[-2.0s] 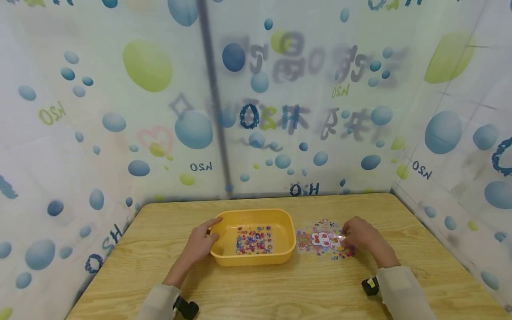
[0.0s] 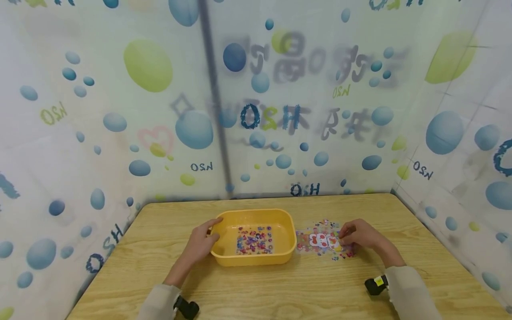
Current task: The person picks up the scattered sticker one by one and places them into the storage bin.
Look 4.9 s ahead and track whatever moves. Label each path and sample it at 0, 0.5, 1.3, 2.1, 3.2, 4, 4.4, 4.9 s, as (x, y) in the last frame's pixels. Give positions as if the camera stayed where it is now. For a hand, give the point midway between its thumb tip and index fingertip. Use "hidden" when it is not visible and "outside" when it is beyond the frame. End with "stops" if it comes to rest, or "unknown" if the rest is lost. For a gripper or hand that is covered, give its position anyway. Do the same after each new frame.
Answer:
clear sticker sheet with white cat and red bow: (321, 240) (321, 238) (323, 234) (325, 229) (327, 218) (314, 218) (303, 219) (282, 220)
right hand: (336, 241) (338, 236) (341, 227) (343, 223) (349, 212) (336, 213) (323, 212) (299, 211)

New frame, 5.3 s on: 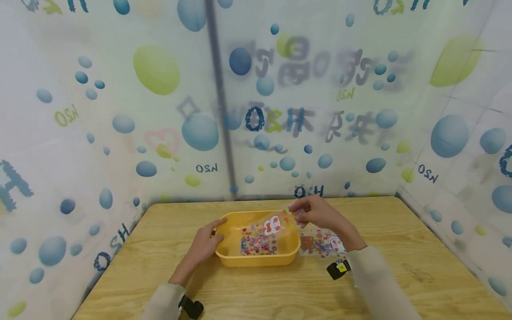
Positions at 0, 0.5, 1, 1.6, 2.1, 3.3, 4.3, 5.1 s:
clear sticker sheet with white cat and red bow: (273, 225) (262, 225) (253, 228) (247, 233) (250, 235) (254, 239) stops
right hand: (288, 214) (277, 213) (265, 217) (256, 222) (258, 222) (270, 230) (269, 236) (266, 233)

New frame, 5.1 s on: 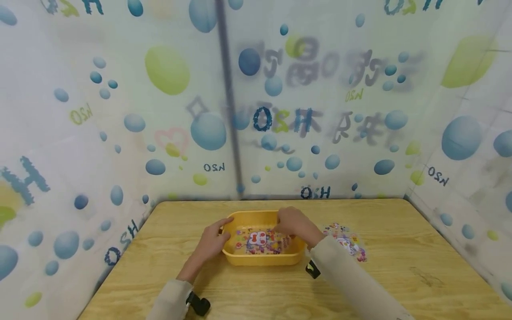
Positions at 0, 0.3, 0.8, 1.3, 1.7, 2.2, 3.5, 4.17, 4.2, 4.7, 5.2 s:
right hand: (273, 233) (276, 224) (303, 216) (322, 222) (334, 227) (348, 233) (351, 241) stops

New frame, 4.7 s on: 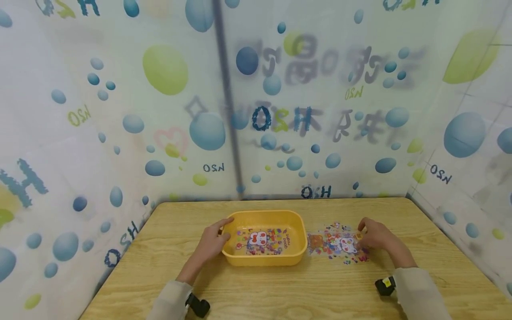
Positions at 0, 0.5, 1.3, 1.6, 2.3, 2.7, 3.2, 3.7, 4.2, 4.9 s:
clear sticker sheet with brown bear and white cat: (336, 243) (336, 240) (337, 234) (339, 233) (342, 227) (344, 222) (346, 217) (348, 213) (346, 209) (334, 211)
right hand: (354, 237) (354, 238) (350, 230) (352, 228) (356, 222) (358, 218) (362, 214) (364, 210) (363, 207) (351, 208)

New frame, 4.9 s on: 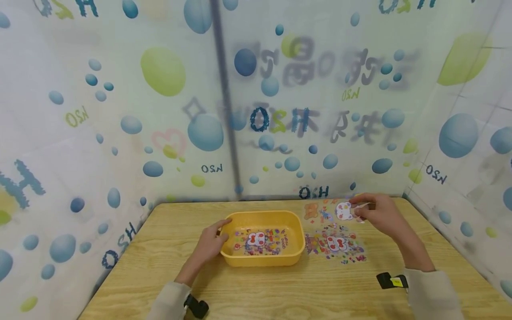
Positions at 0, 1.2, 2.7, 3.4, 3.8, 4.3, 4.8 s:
clear sticker sheet with brown bear and white cat: (332, 211) (303, 218) (257, 228) (256, 235) (259, 237) (260, 238) (260, 241)
right hand: (348, 208) (317, 211) (260, 214) (265, 222) (269, 225) (273, 227) (274, 231)

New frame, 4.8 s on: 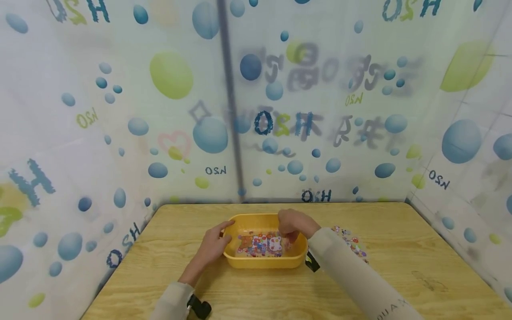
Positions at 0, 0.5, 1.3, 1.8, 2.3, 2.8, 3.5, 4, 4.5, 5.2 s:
right hand: (277, 233) (277, 235) (279, 240) (279, 239) (281, 232) (306, 227) (330, 233) (344, 238) (349, 240) (350, 243)

